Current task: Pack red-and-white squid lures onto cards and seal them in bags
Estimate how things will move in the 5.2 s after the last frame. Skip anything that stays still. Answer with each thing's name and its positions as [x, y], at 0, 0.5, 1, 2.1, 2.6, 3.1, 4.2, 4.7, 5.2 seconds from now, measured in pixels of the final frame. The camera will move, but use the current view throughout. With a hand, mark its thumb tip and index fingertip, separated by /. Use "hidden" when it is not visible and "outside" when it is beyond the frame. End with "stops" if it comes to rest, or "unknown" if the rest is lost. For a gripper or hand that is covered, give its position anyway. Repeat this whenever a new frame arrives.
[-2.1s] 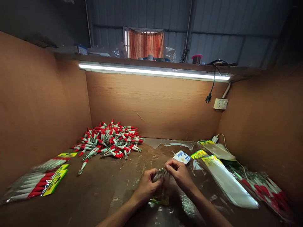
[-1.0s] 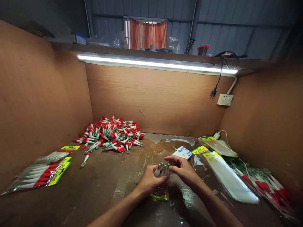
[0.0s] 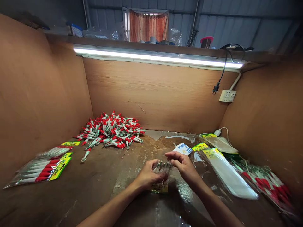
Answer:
clear bag of squid lures with yellow header: [161, 175] [163, 175] [164, 179] [162, 175] [162, 180] [163, 183] [164, 187] [164, 192] [166, 204]
left hand: [167, 176]/[164, 170] [167, 173]/[167, 167] [171, 177]/[168, 177] [168, 173]/[166, 172] [170, 175]/[166, 176] [167, 170]/[168, 168] [161, 161]/[163, 164] [161, 161]/[164, 164] [163, 170]/[166, 176]
right hand: [172, 162]/[166, 156] [171, 158]/[170, 153] [171, 159]/[169, 154] [172, 162]/[169, 156] [173, 158]/[170, 150] [171, 158]/[170, 159] [167, 161]/[167, 166] [167, 164]/[168, 168] [166, 167]/[161, 167]

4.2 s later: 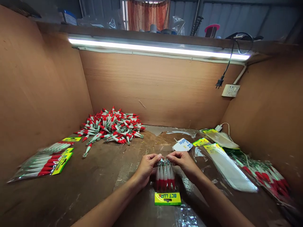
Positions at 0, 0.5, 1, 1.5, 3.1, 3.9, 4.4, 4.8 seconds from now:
clear bag of squid lures with yellow header: [166, 182] [166, 186] [167, 197] [167, 196] [164, 182] [166, 190] stops
left hand: [163, 156]/[164, 159] [162, 156]/[166, 158] [164, 165]/[167, 170] [167, 164]/[169, 170] [158, 151]/[161, 151] [163, 165]/[162, 168] [165, 176]/[166, 159] [165, 176]/[164, 172]
right hand: [169, 156]/[168, 160] [168, 159]/[169, 162] [167, 162]/[162, 162] [178, 148]/[176, 150] [219, 137]/[215, 134] [170, 165]/[169, 167] [173, 167]/[169, 166] [173, 172]/[169, 174]

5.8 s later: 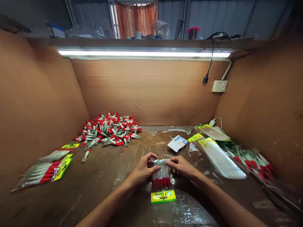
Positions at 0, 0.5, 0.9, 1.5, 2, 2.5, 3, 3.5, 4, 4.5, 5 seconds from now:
clear bag of squid lures with yellow header: [162, 180] [161, 175] [137, 164] [66, 155] stops
white card sleeve with blue lettering: [177, 143] [177, 143] [177, 142] [177, 143] [153, 147] [149, 164] [150, 165] [154, 165] [150, 168] [149, 169] [148, 170]
pair of red-and-white squid lures: hidden hidden hidden hidden hidden hidden [129, 133] [158, 141] [161, 161] [158, 166] [155, 168]
left hand: [161, 167]/[159, 160] [156, 166]/[156, 153] [129, 188]/[143, 180] [68, 163]/[79, 150] [142, 164]/[136, 140] [144, 176]/[140, 153] [140, 176]/[140, 152] [140, 178]/[143, 151] [138, 175]/[146, 152] [140, 177]/[148, 155] [140, 179]/[148, 154]
right hand: [166, 163]/[167, 170] [168, 161]/[168, 166] [176, 150]/[173, 147] [178, 153]/[177, 145] [162, 144]/[161, 143] [129, 138]/[130, 135] [131, 138]/[131, 135] [161, 143]/[163, 140] [165, 163]/[164, 161] [163, 170]/[158, 161] [156, 172]/[152, 169]

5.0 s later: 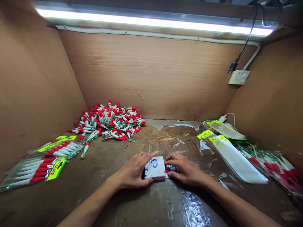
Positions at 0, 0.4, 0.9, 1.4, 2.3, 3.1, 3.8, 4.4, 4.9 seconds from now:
white card sleeve with blue lettering: [156, 168] [155, 171] [158, 172] [141, 177] [156, 169] [156, 166] [158, 171] stops
pair of red-and-white squid lures: [167, 169] [167, 177] [163, 181] [162, 179] [162, 175] [167, 173] [164, 176] [161, 177] [162, 176]
red-and-white squid lure: hidden hidden hidden [89, 132] [162, 142] [167, 167] [164, 170] [161, 171] [161, 171]
red-and-white squid lure: hidden hidden hidden hidden hidden hidden hidden [125, 119] [154, 118]
left hand: [150, 181]/[158, 153] [150, 184]/[158, 153] [154, 191]/[158, 154] [152, 181]/[151, 149] [153, 185]/[157, 154] [154, 179]/[158, 151] [155, 190]/[158, 161] [154, 192]/[158, 160] [153, 195]/[159, 161]
right hand: [169, 174]/[164, 169] [166, 174]/[162, 176] [113, 143]/[113, 144] [90, 137]/[93, 138] [165, 146]/[162, 145] [164, 165]/[164, 169] unknown

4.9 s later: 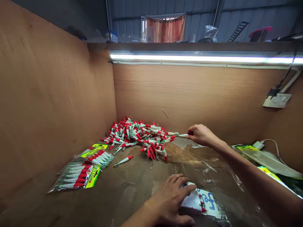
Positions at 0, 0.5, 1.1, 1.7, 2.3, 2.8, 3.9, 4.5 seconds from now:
white card sleeve with blue lettering: [196, 200] [199, 200] [197, 199] [200, 196] [207, 204] [208, 206] [206, 196] [205, 190]
pair of red-and-white squid lures: [203, 207] [205, 206] [206, 207] [209, 204] [219, 215] [221, 220] [217, 209] [215, 201]
red-and-white squid lure: [201, 200] [203, 198] [203, 199] [206, 195] [216, 203] [218, 208] [214, 198] [211, 191]
red-and-white squid lure: [184, 136] [190, 141] [193, 140] [216, 179] [211, 193] [213, 201] [212, 190] [210, 184]
red-and-white squid lure: hidden [179, 167] [179, 167] [179, 167] [179, 167] [179, 167] [214, 171] [213, 177]
left hand: outside/[197, 187] [194, 225]/[200, 188] [191, 221]/[197, 185] [191, 210]/[196, 181] [195, 215]/[201, 187] [199, 224]/[203, 189] [192, 211]/[195, 176] [192, 204]/[191, 171]
right hand: [189, 136]/[189, 138] [193, 143]/[193, 143] [198, 143]/[196, 141] [228, 182]/[222, 191] [213, 195]/[210, 195] [215, 197]/[210, 197] [231, 178]/[223, 171] [232, 181]/[225, 177]

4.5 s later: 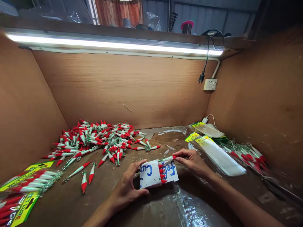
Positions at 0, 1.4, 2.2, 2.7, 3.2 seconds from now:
white card sleeve with blue lettering: [156, 173] [161, 186] stops
pair of red-and-white squid lures: [163, 180] [169, 193] stops
red-and-white squid lure: [161, 172] [168, 185] stops
red-and-white squid lure: [160, 166] [167, 180] stops
red-and-white squid lure: [169, 159] [166, 175] stops
empty clear bag with yellow header: hidden [217, 154] [213, 149] [208, 155] [201, 150]
left hand: [147, 191]/[145, 161] [153, 209]/[156, 181] [149, 195]/[153, 174] [145, 181]/[150, 168] [144, 181]/[149, 167]
right hand: [176, 158]/[173, 157] [174, 164]/[177, 168] [207, 147]/[207, 148] [200, 136]/[197, 138] [194, 142]/[200, 131]

